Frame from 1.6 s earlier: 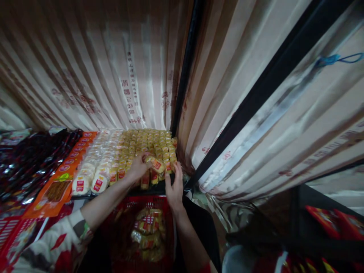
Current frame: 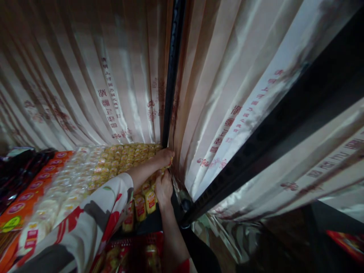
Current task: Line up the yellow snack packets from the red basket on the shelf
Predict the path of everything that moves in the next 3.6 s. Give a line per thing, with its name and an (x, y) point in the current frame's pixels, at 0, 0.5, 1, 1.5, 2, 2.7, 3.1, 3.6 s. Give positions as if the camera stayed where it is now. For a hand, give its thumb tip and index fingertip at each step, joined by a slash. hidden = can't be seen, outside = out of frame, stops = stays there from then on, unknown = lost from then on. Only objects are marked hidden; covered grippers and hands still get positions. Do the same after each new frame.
left hand: (169, 161)/(173, 162) (171, 159)/(172, 164) (169, 162)/(171, 166) (169, 160)/(170, 163) (146, 233)/(158, 231) (121, 237)/(121, 225) (116, 240)/(119, 236) (112, 218)/(108, 204)
right hand: (161, 172)/(163, 168) (160, 174)/(163, 168) (161, 174)/(162, 168) (165, 175)/(168, 167) (164, 204)/(167, 191) (127, 230)/(129, 218) (128, 230)/(131, 222) (154, 212)/(154, 198)

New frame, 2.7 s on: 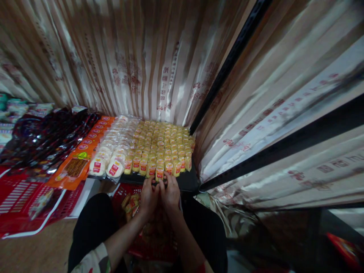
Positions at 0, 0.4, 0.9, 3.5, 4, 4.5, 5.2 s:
left hand: (157, 183)/(155, 177) (157, 182)/(157, 181) (162, 165)/(156, 158) (196, 153)/(198, 151) unknown
right hand: (163, 179)/(163, 174) (163, 180)/(165, 176) (186, 173)/(185, 165) (187, 163)/(191, 157) (156, 207)/(153, 207) (153, 219)/(149, 210) (189, 186)/(200, 178)

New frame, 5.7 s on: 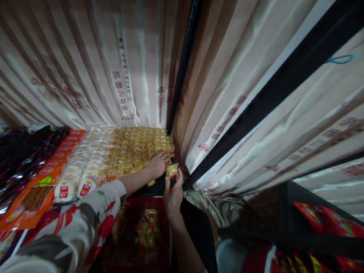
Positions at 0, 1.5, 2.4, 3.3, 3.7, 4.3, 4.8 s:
yellow snack packet with red label: (172, 171) (171, 159) (172, 163) (172, 162) stops
left hand: (168, 166)/(170, 165) (168, 160)/(170, 153) (172, 154)/(173, 151) (173, 150)/(174, 151) (172, 149)/(173, 151) (172, 149)/(173, 152) (162, 189)/(168, 188)
right hand: (169, 178)/(178, 169) (169, 172)/(170, 163) (167, 167)/(169, 165) (171, 167)/(173, 162) (171, 166)/(172, 160) (169, 170)/(173, 160) (169, 171)/(174, 160)

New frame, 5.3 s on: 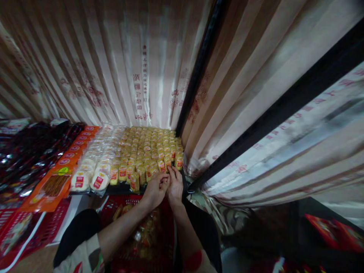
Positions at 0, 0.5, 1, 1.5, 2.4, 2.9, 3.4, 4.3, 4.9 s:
left hand: (165, 182)/(170, 177) (164, 159)/(165, 159) (168, 157)/(168, 157) (167, 159)/(165, 160) (171, 155)/(170, 156) (174, 156)/(175, 155) (167, 165)/(170, 163) (160, 194)/(167, 191) (157, 196)/(159, 183)
right hand: (170, 176)/(168, 168) (168, 167)/(173, 158) (170, 168)/(174, 159) (171, 171)/(171, 163) (177, 173)/(177, 163) (176, 175)/(175, 164) (177, 175)/(174, 166) (167, 170)/(169, 169) (167, 171)/(166, 170)

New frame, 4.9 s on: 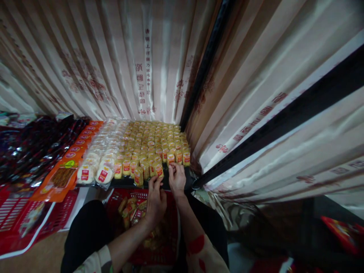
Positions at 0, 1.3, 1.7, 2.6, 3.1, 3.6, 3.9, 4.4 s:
yellow snack packet with red label: (159, 171) (173, 163) stops
yellow snack packet with red label: hidden hidden hidden (159, 160) (161, 165) (183, 161) (185, 158) (180, 162)
left hand: (161, 191)/(164, 178) (171, 176)/(171, 167) (171, 176)/(171, 167) (154, 184)/(157, 177) (160, 171)/(155, 160) (182, 164)/(182, 154) (184, 162)/(185, 156) (177, 164)/(178, 156)
right hand: (172, 166)/(170, 165) (174, 170)/(177, 163) (173, 169)/(177, 162) (158, 165)/(162, 154) (163, 175)/(167, 162) (179, 184)/(183, 170) (180, 181)/(184, 168) (178, 176)/(181, 164)

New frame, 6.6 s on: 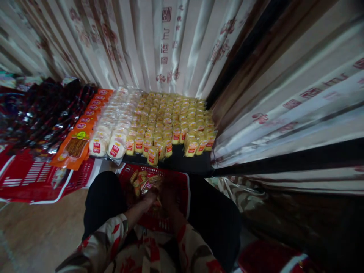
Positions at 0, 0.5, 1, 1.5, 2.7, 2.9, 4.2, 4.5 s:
yellow snack packet with red label: hidden hidden (165, 179) (176, 179) (183, 143) (183, 145) (179, 146) (179, 146)

